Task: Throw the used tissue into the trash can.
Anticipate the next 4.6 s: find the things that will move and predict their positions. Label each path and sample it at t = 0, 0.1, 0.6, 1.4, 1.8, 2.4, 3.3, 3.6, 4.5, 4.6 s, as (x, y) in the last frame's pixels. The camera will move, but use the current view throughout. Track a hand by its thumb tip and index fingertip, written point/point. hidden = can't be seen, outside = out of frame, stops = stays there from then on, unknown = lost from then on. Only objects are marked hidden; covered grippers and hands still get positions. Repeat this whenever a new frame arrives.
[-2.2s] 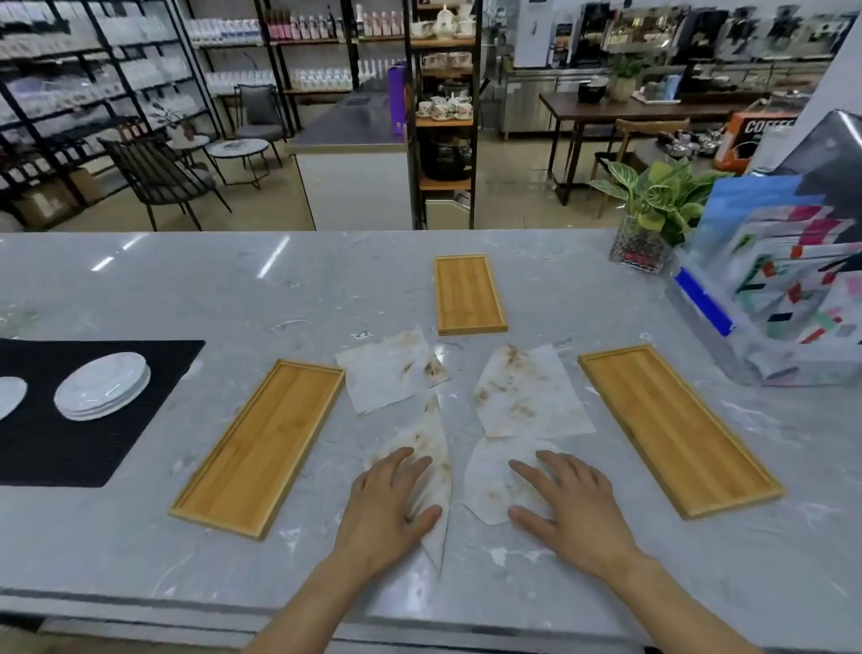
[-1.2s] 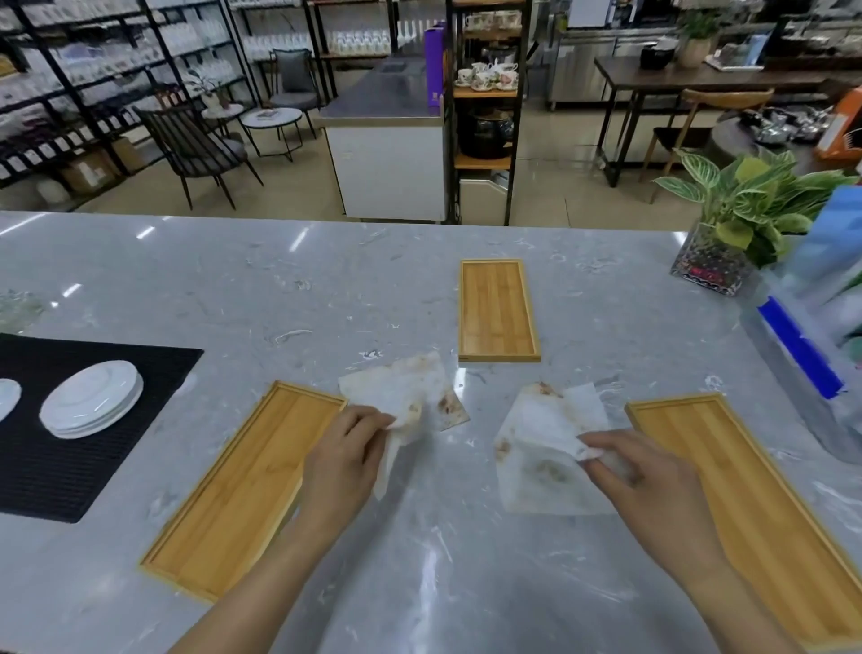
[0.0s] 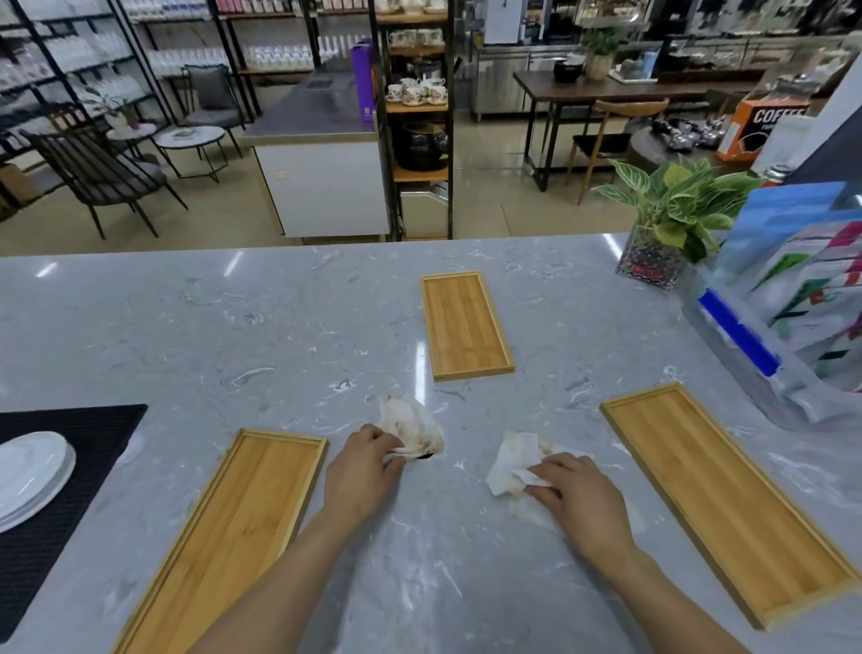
stained white tissues: (411, 429) (412, 433) (482, 489) outside hidden hidden hidden hidden hidden hidden
stained white tissues: (520, 467) (523, 472) (588, 558) hidden hidden hidden hidden hidden hidden hidden
left hand: (399, 453)/(400, 445) (400, 457)/(402, 448) (465, 508)/(474, 496) outside unknown
right hand: (530, 483)/(526, 467) (533, 485)/(530, 469) (599, 580)/(604, 557) unknown

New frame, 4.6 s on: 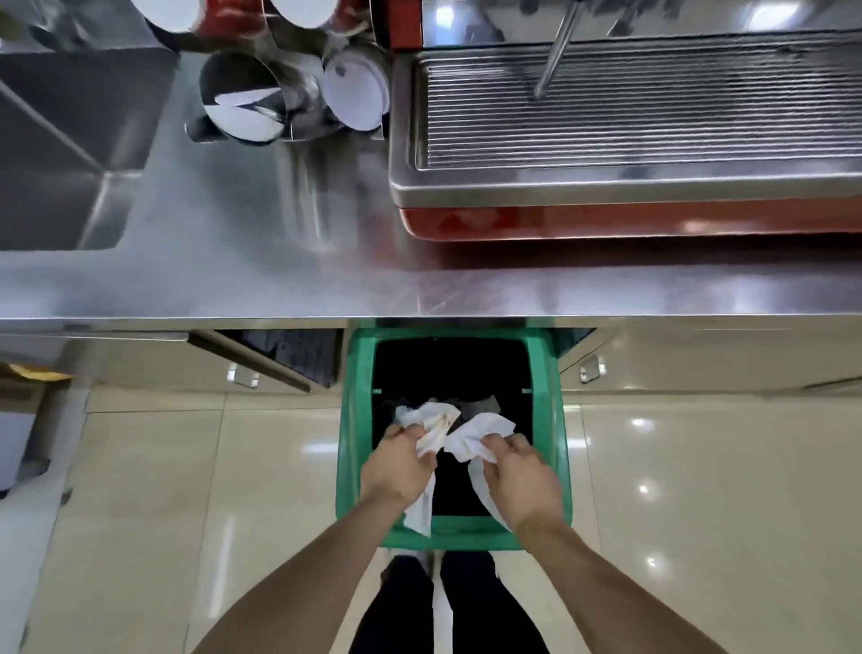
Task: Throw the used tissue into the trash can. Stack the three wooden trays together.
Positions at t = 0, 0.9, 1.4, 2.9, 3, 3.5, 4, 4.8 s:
stained white tissues: (428, 427) (398, 410) hidden hidden hidden hidden hidden hidden
stained white tissues: (475, 438) (476, 413) hidden hidden hidden hidden hidden hidden
left hand: (428, 448)/(423, 427) (434, 432)/(424, 425) (361, 380)/(353, 340) unknown
right hand: (491, 456)/(485, 436) (452, 438)/(466, 428) (424, 384)/(437, 344) outside unknown

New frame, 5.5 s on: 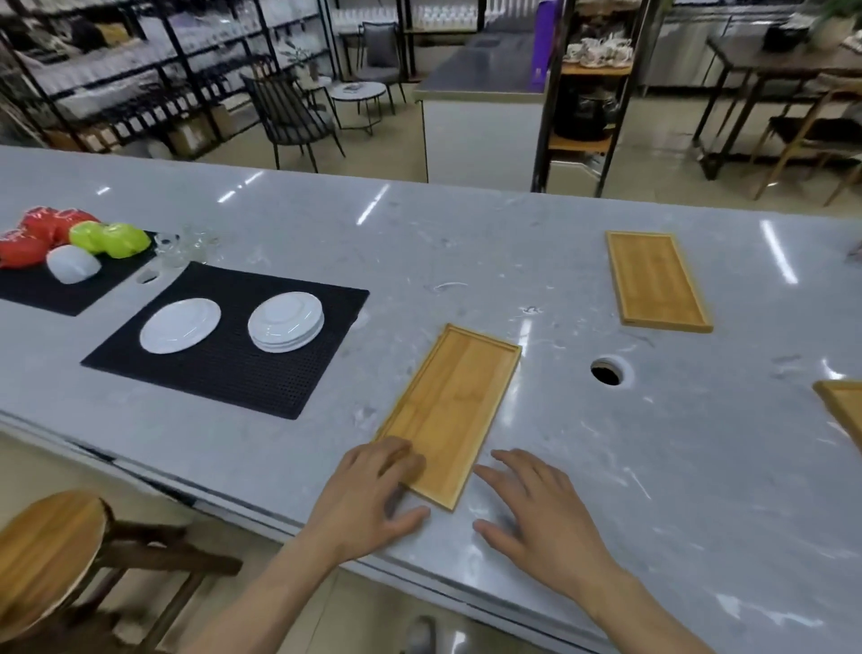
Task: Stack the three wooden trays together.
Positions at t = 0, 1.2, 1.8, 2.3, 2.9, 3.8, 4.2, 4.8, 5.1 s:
rectangular wooden tray: (451, 409) (499, 411) (618, 428) (674, 439) (589, 527) stops
rectangular wooden tray: (655, 279) (655, 279) (655, 279) (655, 279) (655, 279) (664, 271) (687, 269) (738, 377) (746, 418)
left hand: (426, 508)/(420, 462) (456, 485)/(477, 439) (610, 520)/(613, 466) (688, 538)/(681, 479) (651, 366)/(641, 344) (620, 285)/(619, 292) (634, 288)/(625, 274) (647, 401)/(639, 370) (643, 438)/(635, 405)
right hand: (476, 518)/(476, 468) (481, 503)/(502, 451) (637, 531)/(642, 472) (717, 549)/(708, 489) (731, 385)/(728, 358) (698, 292)/(683, 287) (718, 303)/(709, 272) (761, 434)/(760, 374) (761, 476)/(766, 412)

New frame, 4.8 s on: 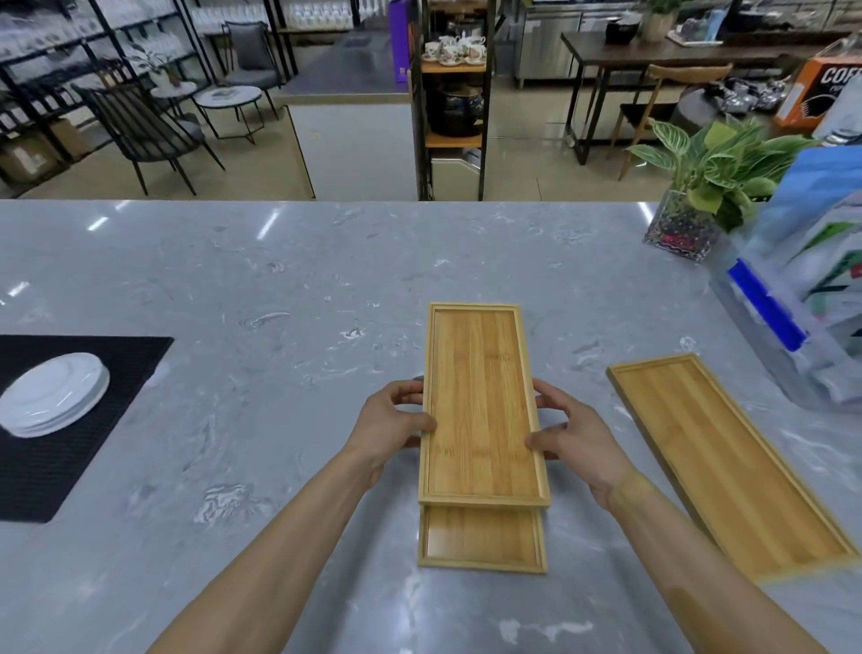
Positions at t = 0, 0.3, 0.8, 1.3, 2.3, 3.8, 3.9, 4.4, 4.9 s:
rectangular wooden tray: (480, 401) (480, 447) (478, 463) (480, 466) (541, 453) stops
rectangular wooden tray: (723, 461) (723, 461) (723, 461) (723, 461) (723, 461) (619, 416) (597, 407) (497, 399) (480, 440)
left hand: (433, 427)/(428, 394) (431, 467)/(427, 431) (428, 476)/(430, 444) (429, 475)/(431, 442) (626, 444)/(601, 413) (584, 382)/(572, 339) (559, 374)/(547, 333) (447, 384)/(437, 346) (430, 423)/(437, 380)
right hand: (531, 444)/(520, 385) (535, 487)/(522, 427) (529, 491)/(523, 425) (527, 489)/(525, 426) (713, 489)/(718, 460) (703, 443)/(703, 387) (675, 429)/(675, 375) (551, 413)/(549, 366) (531, 456)/(519, 407)

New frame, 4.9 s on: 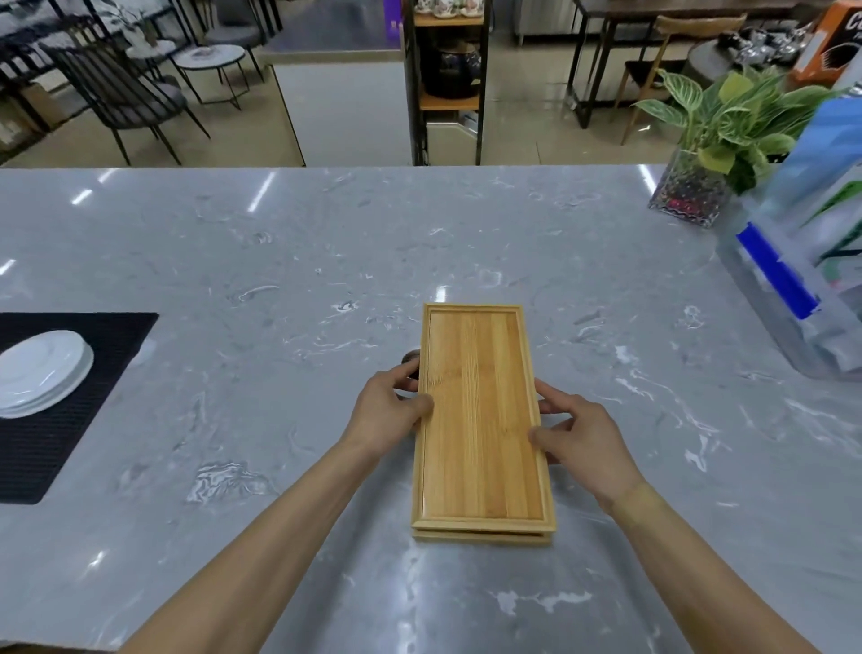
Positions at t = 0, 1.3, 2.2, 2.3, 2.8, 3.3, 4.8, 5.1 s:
left hand: (426, 398)/(433, 354) (426, 403)/(428, 363) (438, 465)/(437, 438) (453, 495)/(423, 424) (450, 545)/(450, 464) (446, 519)/(452, 464) (431, 398)/(432, 425) (431, 395)/(440, 418)
right hand: (530, 430)/(519, 381) (527, 438)/(522, 393) (508, 477)/(513, 432) (506, 501)/(528, 429) (515, 551)/(516, 468) (512, 522)/(504, 464) (498, 417)/(500, 411) (497, 416)/(501, 407)

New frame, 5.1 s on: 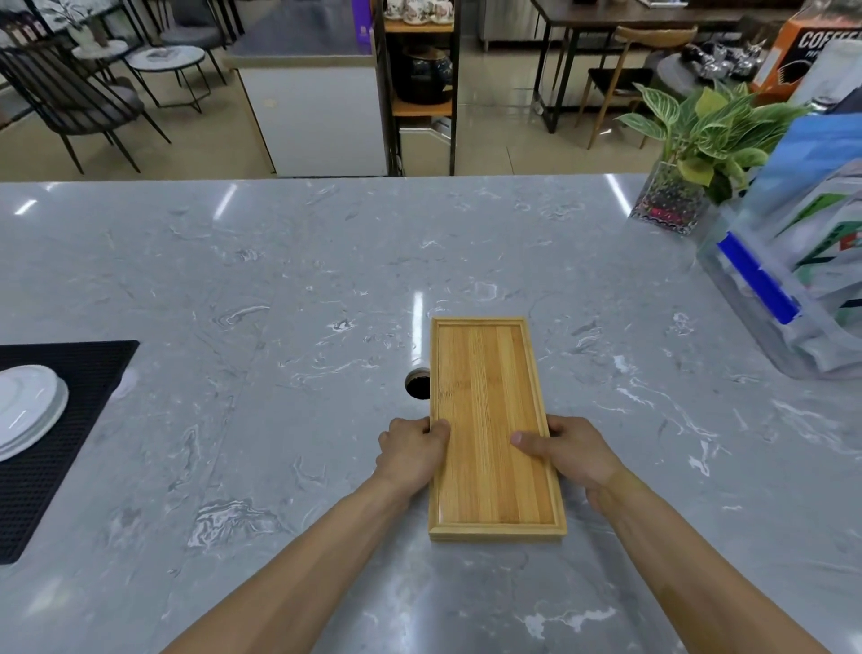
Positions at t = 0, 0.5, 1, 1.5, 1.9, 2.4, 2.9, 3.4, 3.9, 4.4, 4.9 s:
rectangular wooden tray: hidden (470, 526) (483, 509) (596, 449) (640, 380) (608, 286) (576, 262) (570, 262) stops
rectangular wooden tray: hidden (471, 521) (483, 506) (596, 446) (639, 375) (608, 281) (576, 258) (570, 258) stops
rectangular wooden tray: (490, 423) (473, 410) (483, 390) (579, 337) (625, 277) (602, 201) (571, 197) (565, 203) stops
left hand: (442, 417)/(452, 440) (425, 403)/(436, 414) (443, 388)/(442, 388) (530, 341)/(523, 338) (583, 279)/(573, 278) (562, 201)/(556, 207) (537, 198)/(536, 203) (534, 202)/(535, 210) (531, 205)/(531, 212) (528, 206)/(523, 216) (526, 206)/(521, 220)
right hand: (510, 436)/(513, 426) (500, 425)/(500, 411) (534, 405)/(527, 387) (641, 343)/(617, 329) (682, 278)/(666, 261) (642, 199)/(635, 191) (599, 197)/(595, 193) (591, 204)/(586, 203) (587, 211)/(583, 211) (594, 206)/(598, 219) (600, 207)/(600, 220)

